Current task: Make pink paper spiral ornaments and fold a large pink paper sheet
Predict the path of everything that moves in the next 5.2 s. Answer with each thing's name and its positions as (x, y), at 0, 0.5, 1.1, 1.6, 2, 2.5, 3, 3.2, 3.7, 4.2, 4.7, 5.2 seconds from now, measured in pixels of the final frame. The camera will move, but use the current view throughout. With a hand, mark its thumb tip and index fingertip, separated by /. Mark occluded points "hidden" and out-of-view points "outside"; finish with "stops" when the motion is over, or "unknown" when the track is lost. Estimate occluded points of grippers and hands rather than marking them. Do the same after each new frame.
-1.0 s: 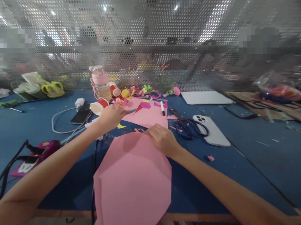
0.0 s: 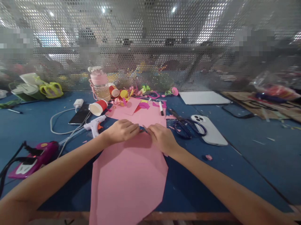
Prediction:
large pink paper sheet with cut corners: (128, 173) (126, 176) (123, 176) (124, 172) (125, 172) (125, 173) (128, 174) (132, 174) (132, 175) (133, 177) (131, 172) (131, 170)
left hand: (138, 130)/(138, 130) (136, 132)/(137, 134) (135, 134)/(137, 135) (125, 110)/(125, 113) (136, 131)/(137, 127) (138, 131)/(139, 132) unknown
right hand: (149, 130)/(149, 135) (146, 131)/(147, 137) (145, 132)/(145, 137) (146, 131)/(146, 136) (146, 130)/(145, 134) (146, 129)/(146, 132) (149, 131)/(147, 127) (145, 140)/(142, 139) (145, 138)/(143, 140) (146, 129)/(147, 129) (150, 126)/(152, 131) (151, 124)/(153, 132)

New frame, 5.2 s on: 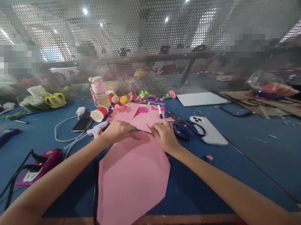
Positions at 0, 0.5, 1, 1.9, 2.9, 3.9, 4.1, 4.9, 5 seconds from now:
large pink paper sheet with cut corners: (134, 174) (140, 175) (140, 175) (140, 174) (140, 178) (137, 179) (136, 179) (137, 182) (137, 183)
left hand: (136, 134)/(134, 130) (137, 138)/(136, 129) (144, 137)/(135, 135) (122, 119)/(128, 112) (142, 137)/(141, 137) (135, 134)/(137, 136) (136, 135)/(136, 136) (139, 141)/(140, 131) (139, 141)/(140, 131)
right hand: (150, 128)/(153, 135) (152, 127)/(154, 135) (149, 129)/(152, 135) (150, 129)/(152, 136) (147, 130)/(147, 134) (146, 131)/(147, 134) (147, 131)/(146, 134) (143, 134)/(143, 138) (142, 135)/(142, 140)

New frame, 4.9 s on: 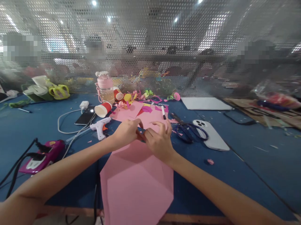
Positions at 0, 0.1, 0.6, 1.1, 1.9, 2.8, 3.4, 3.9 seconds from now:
large pink paper sheet with cut corners: (137, 178) (137, 178) (140, 179) (139, 180) (136, 163) (133, 158) (136, 153) (136, 156)
left hand: (142, 138)/(144, 129) (142, 139)/(143, 129) (140, 141)/(141, 133) (142, 143)/(141, 132) (137, 125)/(142, 123) (139, 127)/(142, 122) (138, 119)/(139, 121) (142, 123)/(139, 121)
right hand: (146, 132)/(146, 136) (145, 133)/(145, 137) (144, 134)/(145, 138) (143, 139)/(143, 137) (143, 131)/(143, 130) (145, 129)/(147, 127) (149, 133)/(149, 126) (145, 127)/(145, 124)

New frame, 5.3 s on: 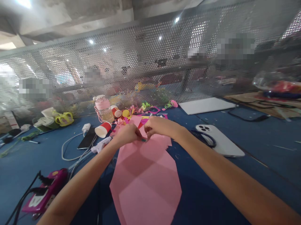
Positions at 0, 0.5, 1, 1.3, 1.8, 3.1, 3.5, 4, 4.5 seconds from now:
left hand: (143, 139)/(141, 138) (144, 142)/(141, 139) (140, 142)/(141, 140) (141, 143)/(143, 134) (139, 144)/(142, 142) (138, 144)/(140, 140) (139, 146)/(140, 141) (137, 142)/(141, 139) (137, 142)/(141, 139)
right hand: (147, 139)/(148, 136) (147, 143)/(149, 140) (144, 140)/(144, 142) (145, 142)/(149, 142) (147, 144)/(146, 145) (144, 149)/(144, 143) stops

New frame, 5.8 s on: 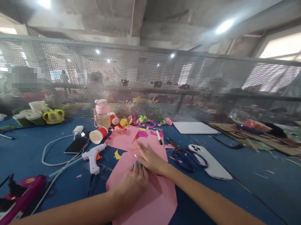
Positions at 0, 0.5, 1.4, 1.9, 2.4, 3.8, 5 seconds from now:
large pink paper sheet with cut corners: (142, 189) (144, 189) (143, 193) (143, 194) (144, 192) (144, 193) (144, 195)
left hand: (137, 177)/(145, 169) (137, 174)/(144, 168) (138, 163)/(138, 144) (138, 163)/(140, 144) (139, 163)/(142, 144) (139, 163)/(144, 147) (139, 163)/(144, 147)
right hand: (135, 157)/(135, 142) (137, 156)/(137, 141) (141, 159)/(139, 142) (143, 159)/(141, 142) (145, 162)/(142, 141) (148, 160)/(143, 141) (149, 161)/(146, 143)

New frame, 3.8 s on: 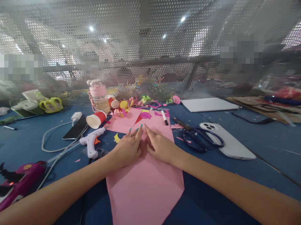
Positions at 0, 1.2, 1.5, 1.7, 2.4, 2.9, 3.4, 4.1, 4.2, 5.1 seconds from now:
left hand: (138, 145)/(143, 128) (139, 145)/(143, 129) (138, 147)/(143, 132) (139, 148)/(143, 136) (140, 147)/(143, 130) (140, 150)/(144, 133) stops
right hand: (148, 142)/(142, 123) (150, 142)/(146, 124) (149, 143)/(143, 126) (149, 143)/(145, 126) (149, 141)/(144, 128) (151, 139)/(142, 135) (152, 133)/(150, 134) (150, 138)/(144, 137) (151, 137)/(146, 137) (145, 140)/(140, 135)

